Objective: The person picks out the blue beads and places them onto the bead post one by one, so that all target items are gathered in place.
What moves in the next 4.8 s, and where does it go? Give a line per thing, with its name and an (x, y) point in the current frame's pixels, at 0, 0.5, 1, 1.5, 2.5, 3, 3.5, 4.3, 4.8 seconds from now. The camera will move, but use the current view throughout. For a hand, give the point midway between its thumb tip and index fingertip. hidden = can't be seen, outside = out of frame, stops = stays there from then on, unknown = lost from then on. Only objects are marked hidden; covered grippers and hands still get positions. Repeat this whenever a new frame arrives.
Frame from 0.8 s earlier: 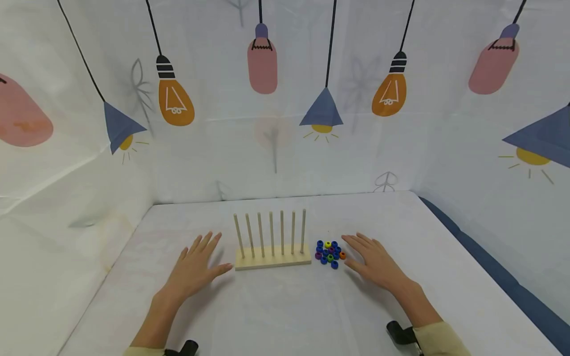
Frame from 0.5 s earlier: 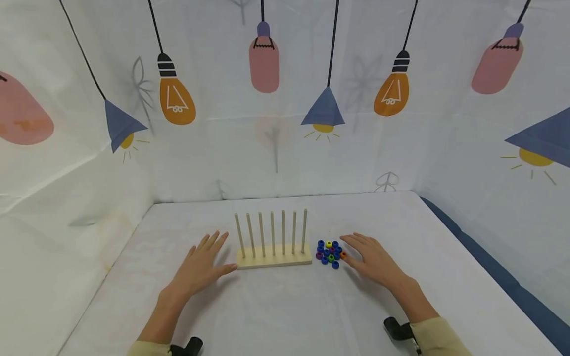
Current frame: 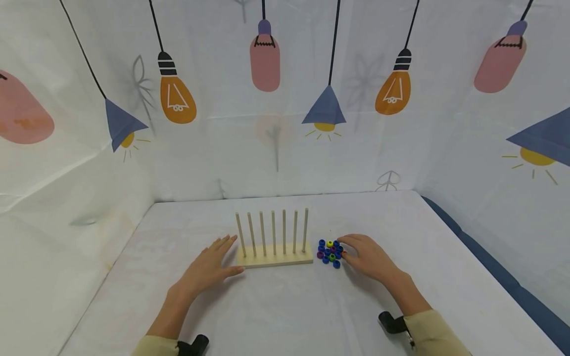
blue bead: (340, 248) (340, 248) (340, 248) (339, 246) (340, 246) (339, 242) (338, 237) (331, 226) (330, 220)
right hand: (343, 251) (342, 252) (341, 251) (341, 251) (341, 252) (340, 249) (337, 242) (330, 231) (329, 223)

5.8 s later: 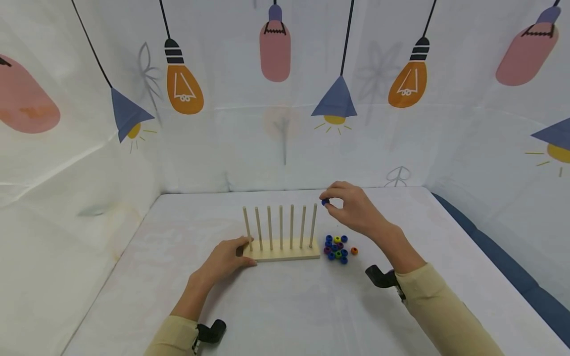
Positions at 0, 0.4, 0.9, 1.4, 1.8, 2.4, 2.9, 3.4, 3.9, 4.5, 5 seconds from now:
blue bead: (325, 202) (321, 200) (317, 201) (315, 204) (315, 206) (314, 212) (312, 218) (312, 224) (311, 227) (310, 234) (310, 239)
right hand: (324, 205) (320, 203) (317, 204) (315, 207) (314, 210) (313, 218) (312, 225) (311, 229) (311, 233) (310, 238) (309, 243)

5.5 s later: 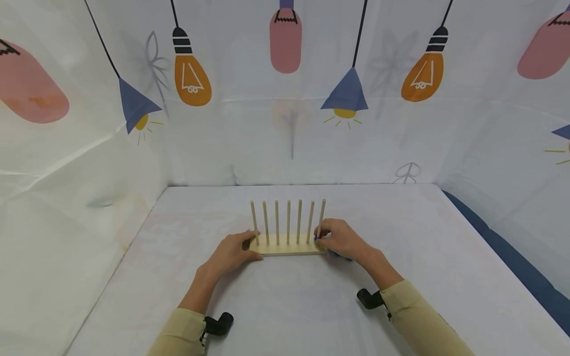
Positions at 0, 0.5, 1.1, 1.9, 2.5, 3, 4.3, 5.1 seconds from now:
right hand: (317, 243) (316, 245) (318, 245) (328, 237) (334, 235) stops

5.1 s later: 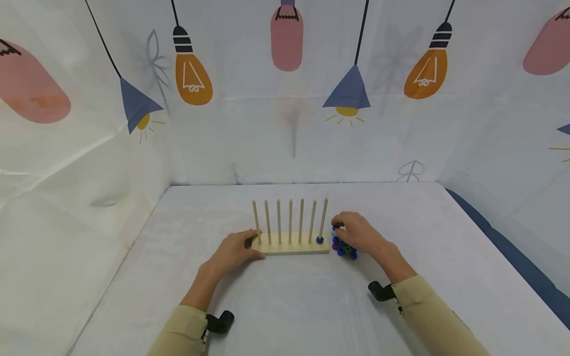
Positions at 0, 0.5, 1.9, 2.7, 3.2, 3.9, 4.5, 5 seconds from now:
blue bead: (336, 227) (334, 222) (331, 214) (331, 209) (331, 205) (331, 201) (332, 197) (331, 195)
right hand: (335, 231) (334, 226) (331, 216) (332, 210) (331, 207) (332, 204) (332, 199) (332, 196)

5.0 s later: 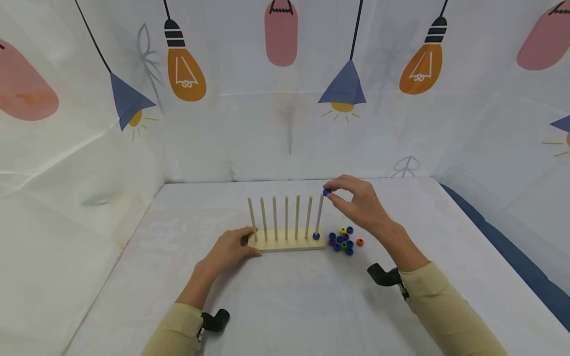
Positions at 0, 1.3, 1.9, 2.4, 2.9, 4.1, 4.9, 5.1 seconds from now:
blue bead: (327, 192) (321, 197) (320, 203) (318, 208) (318, 212) (317, 222) (316, 228) (316, 230)
right hand: (328, 193) (322, 201) (321, 207) (320, 211) (320, 216) (318, 226) (316, 232) (316, 234)

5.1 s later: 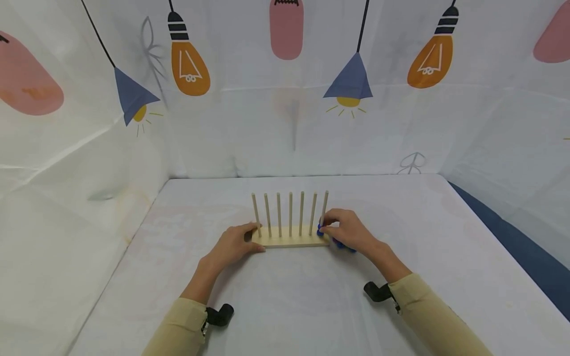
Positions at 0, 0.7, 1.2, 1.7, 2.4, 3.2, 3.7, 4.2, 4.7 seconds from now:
blue bead: (337, 233) (337, 233) (337, 233) (337, 233) (337, 233) (335, 231) (333, 228) (331, 223) (331, 217)
right hand: (321, 231) (322, 233) (327, 229) (333, 229) (338, 233) (336, 233) (333, 232) (331, 227) (330, 220)

